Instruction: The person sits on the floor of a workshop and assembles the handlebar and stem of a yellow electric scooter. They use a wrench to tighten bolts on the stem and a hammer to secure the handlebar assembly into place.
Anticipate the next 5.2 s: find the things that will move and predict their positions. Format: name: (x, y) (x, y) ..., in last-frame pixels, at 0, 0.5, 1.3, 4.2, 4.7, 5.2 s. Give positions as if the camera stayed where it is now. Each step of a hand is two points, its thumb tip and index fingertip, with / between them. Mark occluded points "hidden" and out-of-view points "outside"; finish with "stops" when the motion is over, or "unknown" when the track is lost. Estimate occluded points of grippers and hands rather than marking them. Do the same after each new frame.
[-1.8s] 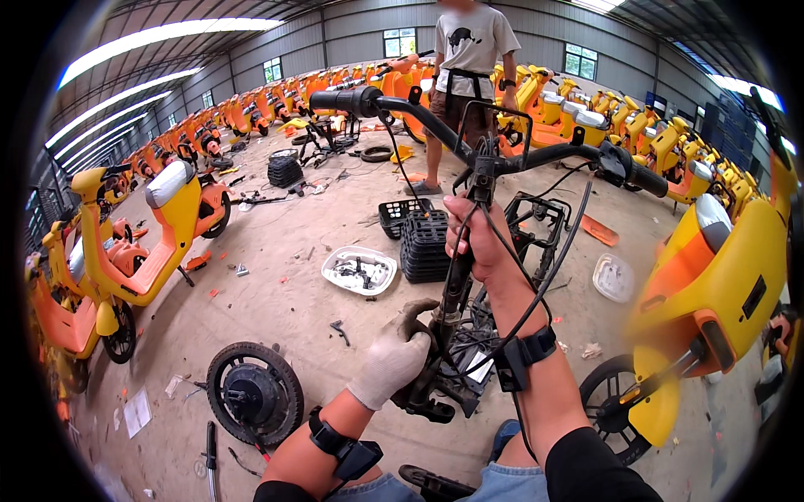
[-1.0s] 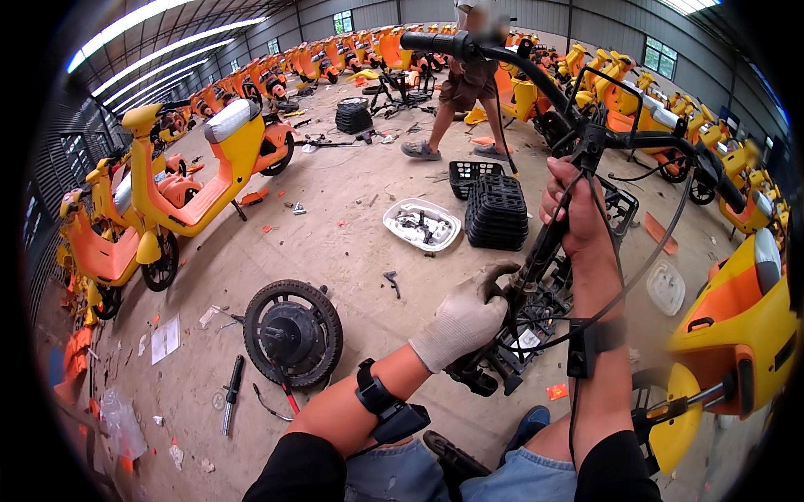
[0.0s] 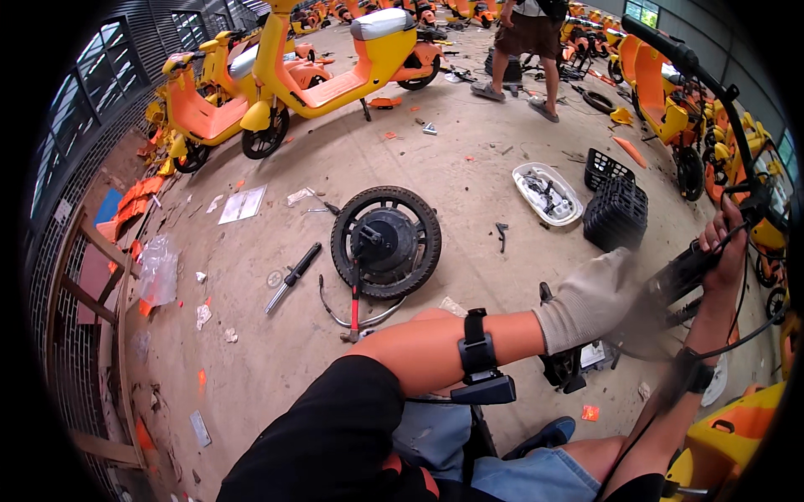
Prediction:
black handlebar with stem and cables: (751, 201) (735, 229) (749, 207) hidden hidden (726, 252)
left hand: (638, 274)/(628, 273) (649, 301)/(638, 304) (578, 221)/(585, 233) (540, 236)/(540, 232) (529, 246)/(526, 242) (487, 267)/(494, 267)
right hand: (730, 201)/(727, 221) (734, 211)/(726, 201) (720, 204)/(718, 220) unknown

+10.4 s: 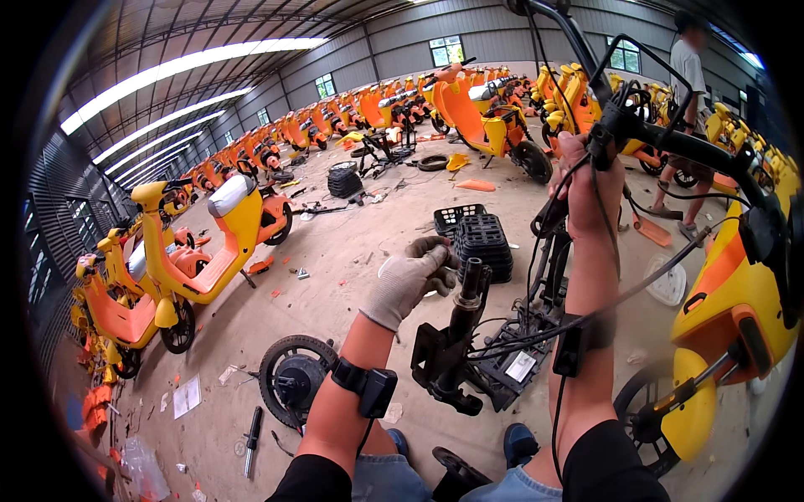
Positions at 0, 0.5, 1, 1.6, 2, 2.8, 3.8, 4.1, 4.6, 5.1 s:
black handlebar with stem and cables: (612, 128) (573, 131) (579, 130) (571, 128) (571, 129) (557, 126) (573, 140) (571, 140) (578, 139) (570, 142)
left hand: (442, 248)/(449, 246) (469, 255)/(478, 255) (472, 250)/(480, 253) (479, 266)/(480, 256) (476, 262)/(480, 256) (473, 264)/(474, 258) (472, 297)/(472, 286) (476, 299)/(474, 286) stops
right hand: (564, 131)/(565, 153) (530, 155)/(540, 169) (536, 154)/(546, 169) (523, 156)/(536, 168) (526, 158)/(540, 169) (520, 157)/(522, 175) (524, 164)/(535, 180) (530, 165)/(529, 184) (525, 164)/(535, 173) (524, 166)/(532, 176)

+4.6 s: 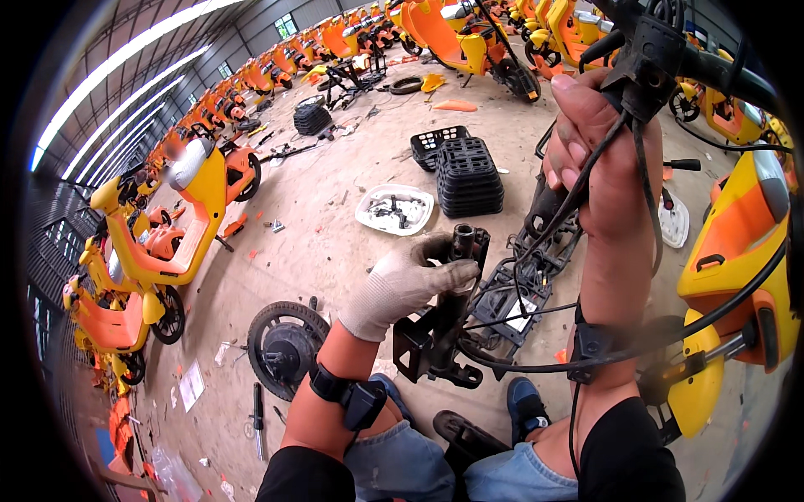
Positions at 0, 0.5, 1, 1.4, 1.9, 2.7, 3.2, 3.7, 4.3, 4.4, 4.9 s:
black handlebar with stem and cables: (651, 56) (635, 57) (640, 71) (639, 144) (641, 246) (608, 225) (601, 224) (594, 228) (601, 228) stops
left hand: (477, 270)/(471, 252) (475, 272)/(468, 255) (479, 281)/(470, 256) (485, 271)/(479, 253) (486, 261)/(481, 249) (479, 258)/(464, 242) (362, 157)/(392, 190) (418, 215)/(433, 219) (440, 251)/(447, 259) (449, 259)/(451, 263) (438, 269)/(447, 282)
right hand: (555, 82)/(568, 99) (550, 86)/(563, 103) (556, 99)/(568, 126) (558, 175)/(569, 192) (574, 270)/(584, 284) (553, 247)/(558, 270) (552, 246)/(558, 265) (548, 253)/(553, 272) (553, 255)/(560, 272) (554, 255)/(560, 272) (565, 259)/(572, 272)

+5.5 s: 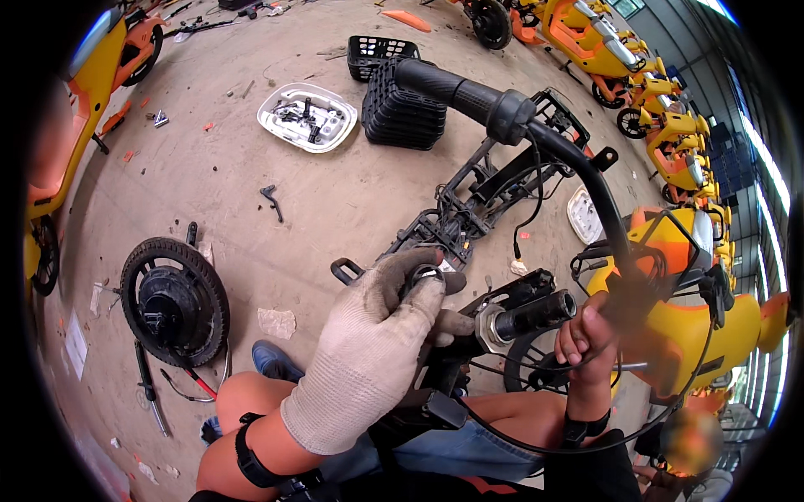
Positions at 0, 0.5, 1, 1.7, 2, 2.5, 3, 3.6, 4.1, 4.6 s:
black handlebar with stem and cables: (632, 289) (606, 275) (612, 299) (597, 293) (597, 293) (593, 295) (594, 294) (584, 293) stops
small metal spacer ring: (425, 276) (447, 280) (482, 288) (480, 283) (481, 280) (491, 283) (542, 301) (541, 295) (531, 294) (522, 294)
left hand: (436, 280)/(436, 264) (453, 270)/(457, 246) (470, 282)/(461, 257) (467, 287)/(465, 251) (470, 296)/(467, 251) (492, 321)/(480, 255) (527, 330)/(548, 272) (533, 325)/(540, 270) (529, 318)/(532, 267) (527, 318)/(524, 272)
right hand: (589, 308)/(590, 314) (564, 304)/(567, 311) (570, 322)/(571, 326) (560, 324)/(560, 331) (561, 325)/(561, 332) (560, 325)/(559, 332) (555, 325)/(556, 330) (551, 322)/(542, 329) (549, 329)/(547, 333) (555, 327)/(538, 327)

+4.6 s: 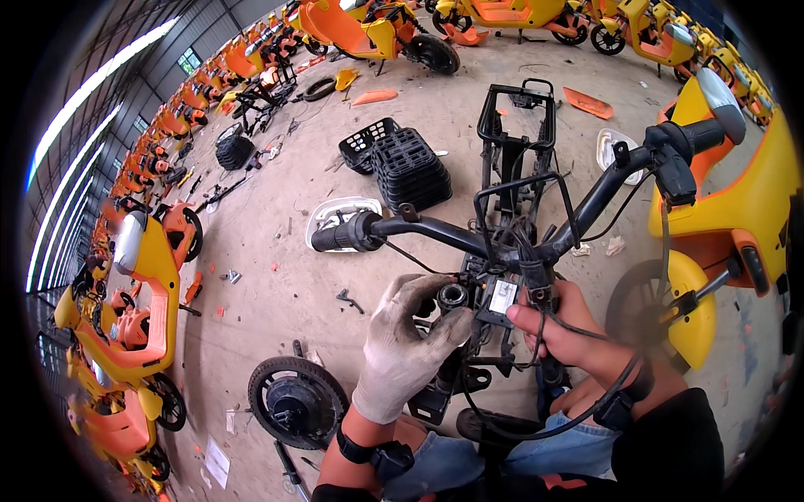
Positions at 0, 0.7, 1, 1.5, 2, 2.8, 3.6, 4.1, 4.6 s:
black handlebar with stem and cables: (533, 262) (530, 261) (535, 253) (620, 225) (722, 152) (519, 77) (456, 124) (464, 122) (475, 127)
left hand: (464, 315)/(449, 283) (462, 327)/(446, 301) (464, 322)/(451, 294) (476, 319)/(461, 282) (475, 328)/(463, 290) (476, 326)/(459, 299) (475, 326)/(450, 302) (476, 323)/(451, 299) (480, 322)/(462, 292)
right hand: (511, 309)/(516, 313) (509, 310)/(515, 310) (513, 297)/(520, 299) (561, 267)/(572, 274) (595, 138)/(595, 178) (438, 127)/(460, 158) (406, 186)/(431, 205) (412, 189)/(426, 194) (415, 197)/(431, 205)

